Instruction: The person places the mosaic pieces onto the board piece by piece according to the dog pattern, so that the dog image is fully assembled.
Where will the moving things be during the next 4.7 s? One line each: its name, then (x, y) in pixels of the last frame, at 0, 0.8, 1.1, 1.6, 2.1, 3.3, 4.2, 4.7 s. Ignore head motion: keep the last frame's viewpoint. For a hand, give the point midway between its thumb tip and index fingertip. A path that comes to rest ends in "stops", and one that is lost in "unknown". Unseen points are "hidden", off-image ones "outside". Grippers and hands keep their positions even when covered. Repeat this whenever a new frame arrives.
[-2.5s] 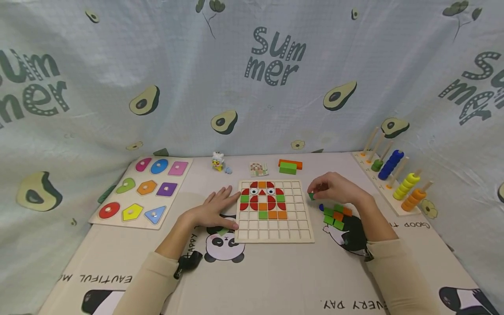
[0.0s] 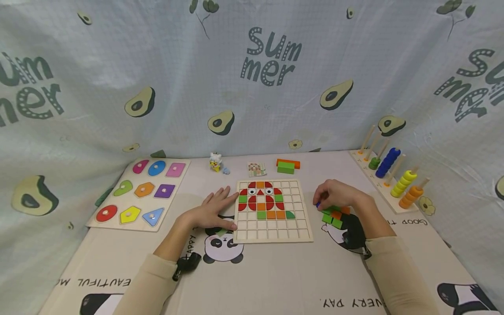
blue leaf-shaped piece: (319, 206) (312, 201) (297, 211) (299, 215) stops
green square tile: hidden hidden hidden hidden hidden (335, 207) (333, 201) (267, 214)
right hand: (313, 206) (306, 202) (295, 211) (295, 217) (295, 217) (331, 207) (327, 201) (266, 213)

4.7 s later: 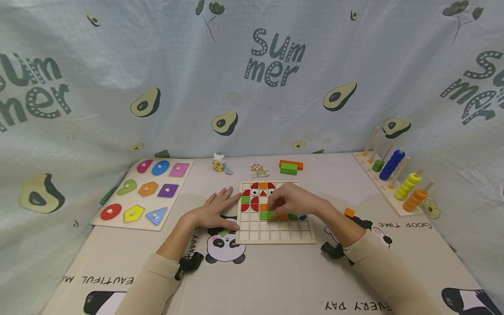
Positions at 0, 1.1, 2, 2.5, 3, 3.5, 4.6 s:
green square tile: (269, 215) (264, 225) stops
orange square tile: (350, 213) hidden (349, 212) (330, 200) (278, 218) (274, 224) (274, 225)
right hand: (269, 214) (282, 209) (344, 212) (326, 199) (274, 216) (268, 224) (321, 201)

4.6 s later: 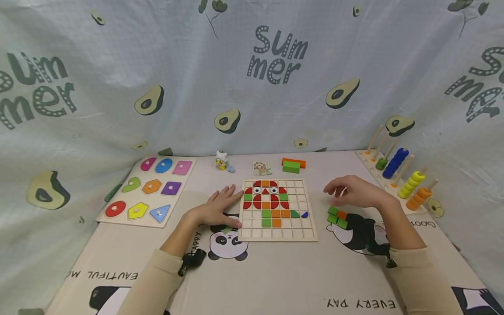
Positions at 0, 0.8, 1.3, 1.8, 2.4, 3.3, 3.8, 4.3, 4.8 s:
orange square tile: (342, 215) (341, 214) (324, 198) (286, 220) stops
green square tile: (333, 211) (333, 211) (333, 211) hidden hidden (325, 209) (320, 204) (295, 221) (295, 223)
right hand: (323, 199) (336, 215) (317, 198) (281, 220) (279, 223) (319, 208) (316, 204) (291, 219) (290, 222)

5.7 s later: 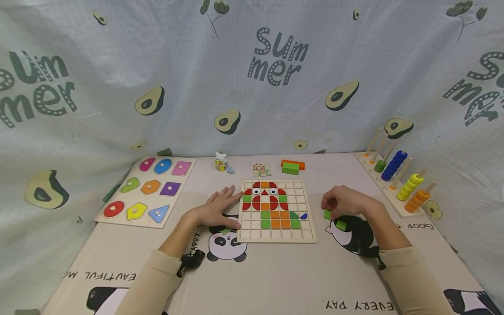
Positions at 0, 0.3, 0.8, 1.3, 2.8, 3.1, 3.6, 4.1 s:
green square tile: (328, 214) (327, 212) (285, 209) (266, 232) stops
green square tile: (341, 225) (341, 225) (341, 225) hidden (340, 223) (329, 212) (293, 223) (296, 233)
right hand: (324, 216) (322, 213) (283, 208) (260, 233) (335, 224) (325, 213) (287, 222) (289, 234)

